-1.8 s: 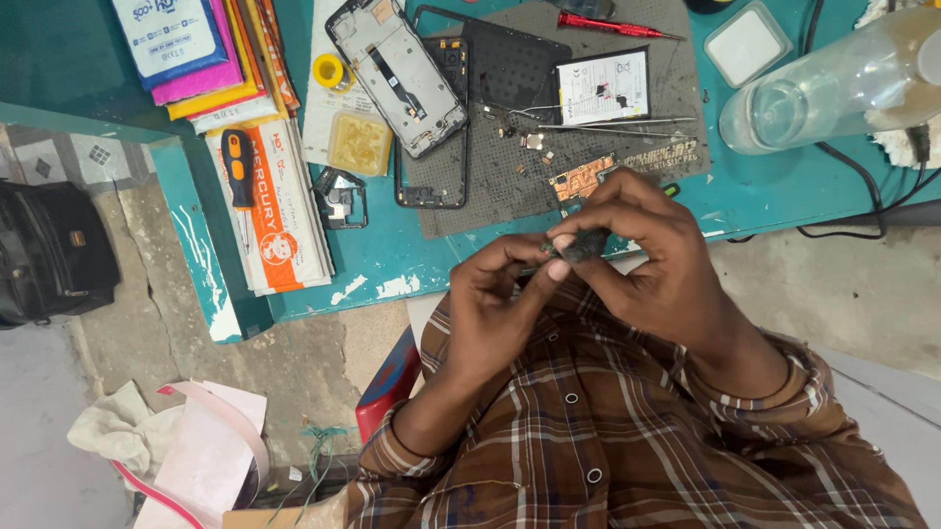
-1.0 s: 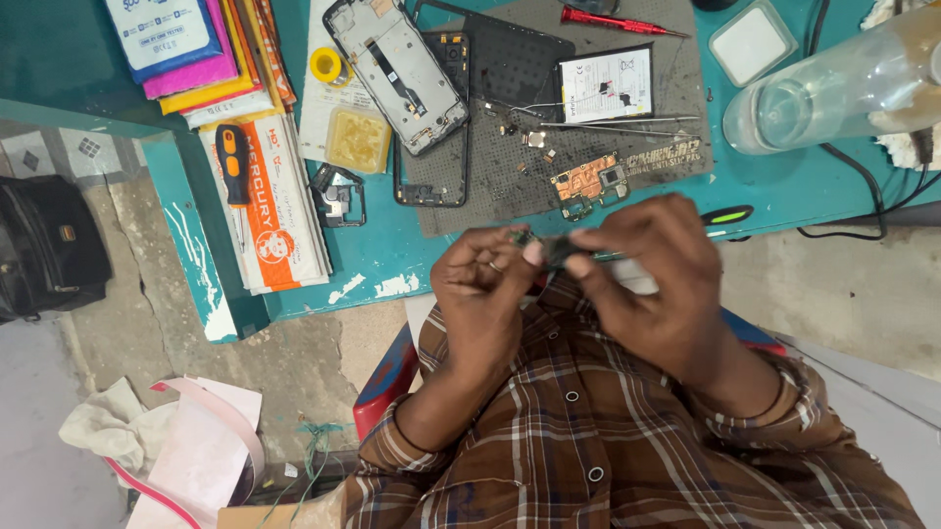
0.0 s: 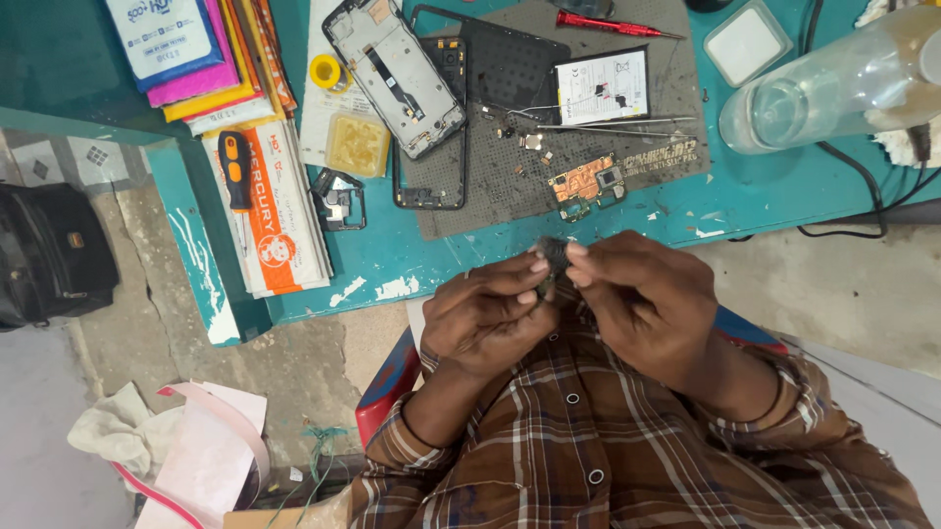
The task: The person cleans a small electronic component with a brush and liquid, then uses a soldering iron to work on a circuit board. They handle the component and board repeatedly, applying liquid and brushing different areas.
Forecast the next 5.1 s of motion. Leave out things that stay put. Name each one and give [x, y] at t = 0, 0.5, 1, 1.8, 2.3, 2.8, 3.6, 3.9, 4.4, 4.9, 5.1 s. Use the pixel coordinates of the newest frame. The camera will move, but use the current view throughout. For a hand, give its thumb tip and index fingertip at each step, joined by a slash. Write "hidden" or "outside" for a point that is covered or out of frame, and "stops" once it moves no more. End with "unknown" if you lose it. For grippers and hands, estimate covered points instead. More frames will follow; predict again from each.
small green circuit board: [547, 282] [544, 265] [544, 260] [554, 309] [560, 257] [585, 164] [543, 168] [515, 188] [517, 185] [543, 189] [563, 187]
green and black toothbrush: [588, 264] [624, 267] [602, 254] [676, 211] [649, 260] [668, 185] [681, 176] [669, 113] [685, 150] stops
clear spray bottle: [838, 88] [838, 88] [838, 88] [838, 88] [838, 88] [838, 88] [838, 88] [838, 88] [838, 88] [854, 72] [824, 92]
left hand: [554, 294]/[521, 308] [551, 274]/[517, 293] [553, 265]/[521, 287] [552, 304]/[513, 321] [559, 279]/[519, 279] [564, 184]/[551, 174] [550, 178]/[540, 170] [511, 196]/[499, 184] [521, 198]/[515, 170] [539, 194]/[534, 168] [549, 192]/[549, 169]
right hand: [573, 282]/[578, 264] [589, 259]/[587, 238] [574, 246]/[577, 224] [615, 204]/[634, 166] [585, 251]/[593, 234] [612, 162]/[614, 149] [640, 153]/[659, 96] [658, 130]/[700, 42] [817, 120]/outside [797, 66]/outside [749, 106]/[916, 21]

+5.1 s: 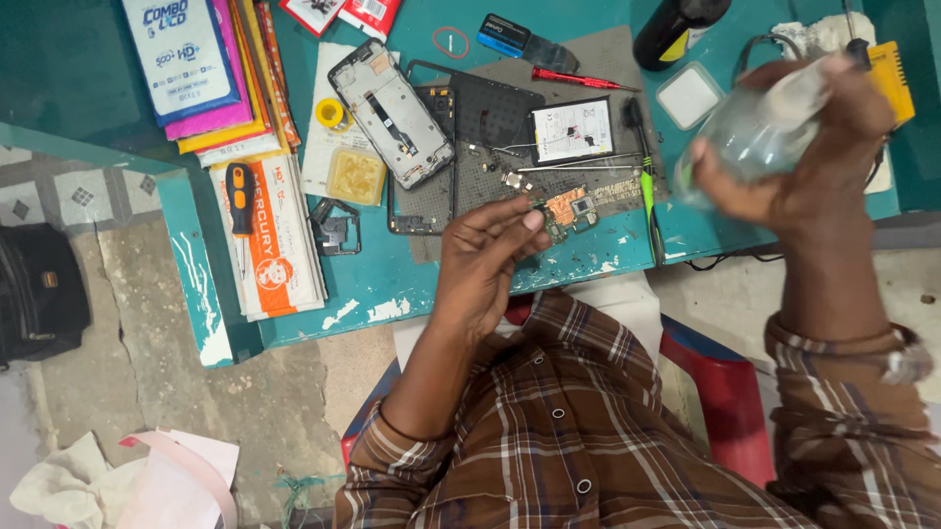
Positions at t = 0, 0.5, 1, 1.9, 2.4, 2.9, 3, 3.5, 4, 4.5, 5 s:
small green circuit board: [543, 220] [571, 240] [578, 242] [571, 245] [575, 253] [581, 252] [581, 251] [534, 261] [520, 271] [522, 270] [532, 265]
green and black toothbrush: [647, 181] [647, 181] [647, 181] [647, 181] [647, 181] [647, 181] [647, 181] [647, 181] [647, 181] [630, 149] [643, 212]
clear spray bottle: [757, 135] [641, 256] [642, 255] [735, 215] [670, 265] [639, 275] [640, 273] [803, 171] [776, 137] stops
left hand: [530, 225]/[529, 204] [553, 234]/[559, 215] [559, 236]/[565, 217] [553, 241]/[559, 223] [558, 251]/[564, 233] [564, 247]/[571, 231] [563, 246]/[570, 229] [523, 257]/[525, 238] [511, 265]/[513, 239] [509, 263]/[506, 246] [519, 259]/[515, 243]
right hand: [699, 148]/[818, 78] [627, 298]/[604, 216] [629, 293]/[611, 213] [691, 278]/[705, 181] [649, 298]/[651, 213] [628, 313]/[614, 231] [631, 316]/[615, 231] [745, 185]/[860, 91] [754, 180]/[897, 173] [641, 183]/[633, 137] [642, 223]/[638, 183]

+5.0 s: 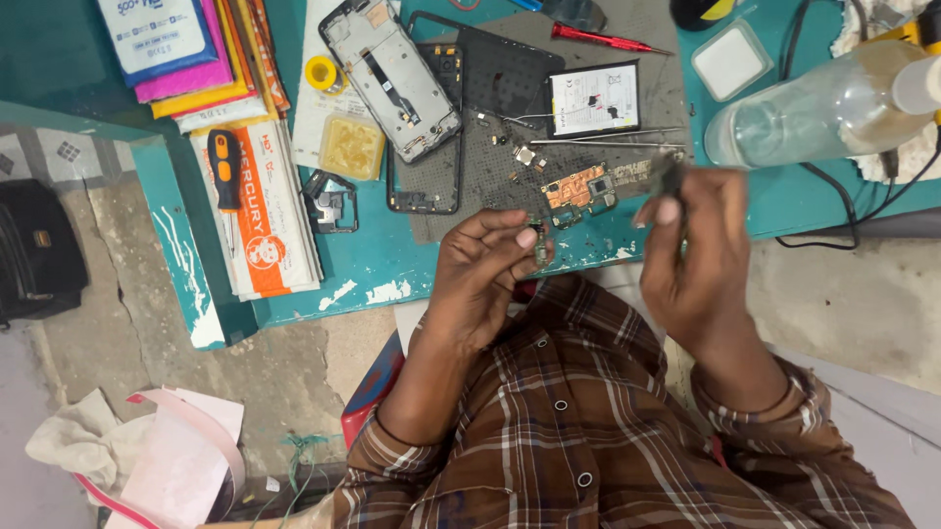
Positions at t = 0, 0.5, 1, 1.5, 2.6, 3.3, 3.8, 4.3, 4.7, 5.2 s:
small green circuit board: [540, 242] [538, 251] [539, 255] [553, 261] [518, 268] [545, 270] [553, 268] [503, 270] [530, 259] [527, 267]
green and black toothbrush: [673, 206] [639, 232] [609, 247] [597, 252] [659, 235] [611, 254] [585, 256] [642, 222] [604, 241] [611, 258]
left hand: [526, 236]/[523, 218] [525, 250]/[522, 227] [523, 251]/[524, 227] [533, 258]/[535, 230] [509, 258]/[505, 232] [527, 266]/[527, 240] [535, 262]/[536, 235] [497, 263]/[492, 235] [521, 259]/[515, 230] [526, 263]/[474, 221]
right hand: [660, 202]/[661, 160] [606, 233]/[584, 202] [600, 241]/[593, 212] [580, 246]/[577, 224] [627, 246]/[582, 219] [607, 254]/[591, 225] [576, 253]/[562, 233] [607, 227]/[578, 202] [583, 248]/[566, 226] [576, 250]/[567, 234]

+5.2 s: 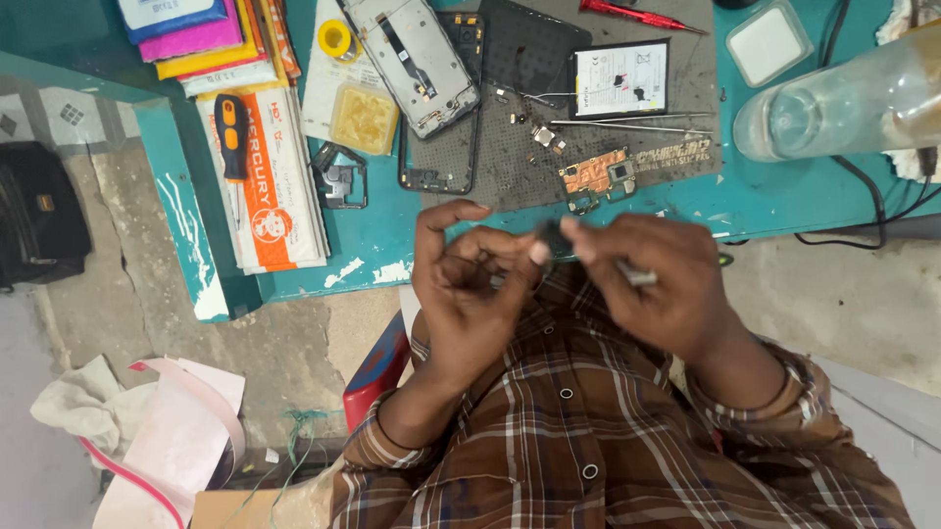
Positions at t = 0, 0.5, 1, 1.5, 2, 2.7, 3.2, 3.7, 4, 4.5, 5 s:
small green circuit board: [538, 253] [528, 240] [556, 239] [555, 235] [553, 246] [526, 269] [524, 247] [596, 180] [589, 153] stops
green and black toothbrush: [632, 247] [639, 237] [603, 298] [602, 299] [641, 243] [716, 214] [715, 182] [723, 184] [719, 137] [700, 109] [717, 115]
left hand: [537, 249]/[486, 203] [519, 243]/[477, 188] [544, 254]/[543, 250] [549, 262]/[550, 260] [538, 252]/[539, 223] [519, 259]/[526, 199] [517, 246]/[511, 219] [581, 186]/[576, 170] [544, 205]/[549, 187] [480, 207]/[477, 186] [523, 176]/[512, 159]
right hand: [590, 237]/[582, 220] [628, 208]/[624, 174] [599, 263]/[593, 223] [596, 275]/[582, 236] [603, 243]/[596, 215] [665, 211]/[671, 180] [696, 190]/[713, 120] [702, 200]/[713, 129] [683, 187]/[686, 119] [679, 161]/[675, 96] [677, 192]/[667, 166]

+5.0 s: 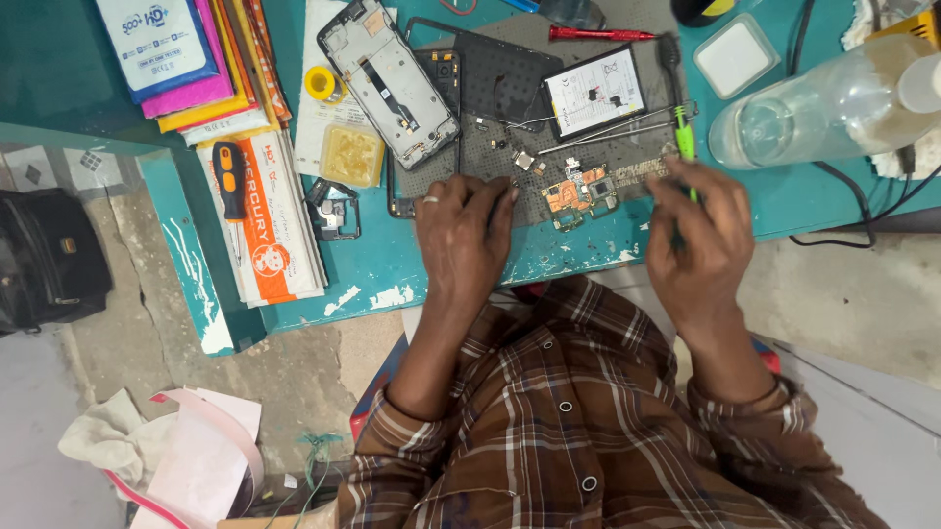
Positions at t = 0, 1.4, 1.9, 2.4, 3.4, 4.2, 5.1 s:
left hand: [515, 194]/[503, 179] [522, 183]/[517, 182] [528, 183]/[517, 186] [514, 186]/[513, 176] [563, 190]/[542, 147] [558, 225]/[528, 177] [556, 235]/[522, 186]

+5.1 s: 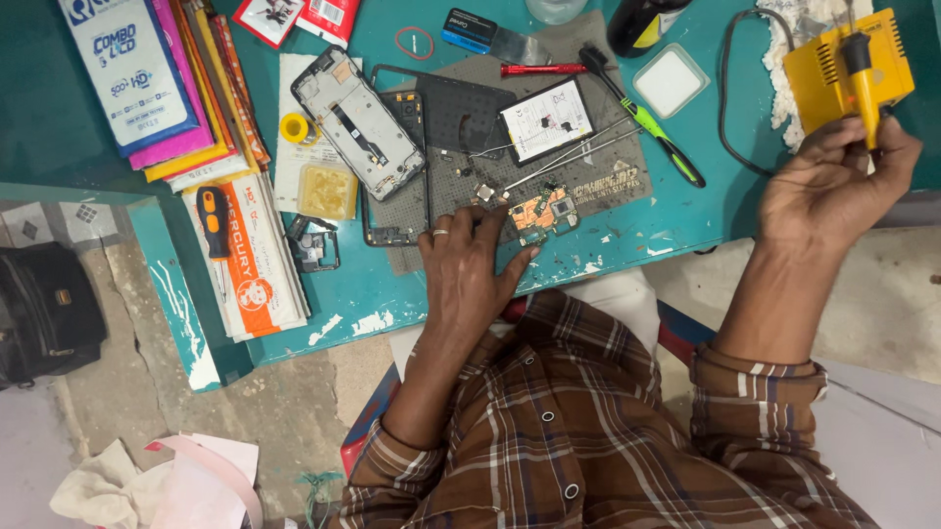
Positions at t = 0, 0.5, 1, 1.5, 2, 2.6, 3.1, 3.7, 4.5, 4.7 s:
small green circuit board: [552, 191] [552, 191] [552, 191] [552, 191] [552, 191] [554, 178] [537, 174] stops
yellow soldering iron: [859, 71] [894, 78] [885, 113] [824, 135] [717, 157] [704, 161] [701, 158] [699, 158] [694, 158] [691, 160]
left hand: [534, 254]/[498, 210] [535, 249]/[504, 200] [528, 239]/[501, 191] [526, 234]/[513, 189] [555, 232]/[498, 195] [549, 204]/[533, 183] [549, 228]/[526, 200] [533, 238]/[527, 225] [536, 235]/[533, 207] [529, 224]/[525, 204]
right hand: [910, 107]/[881, 99] [931, 124]/[903, 102] [907, 145]/[875, 133] [850, 170]/[831, 139] [749, 181]/[745, 155] [734, 181]/[730, 156] [726, 180]/[721, 147] [725, 182]/[720, 150] stops

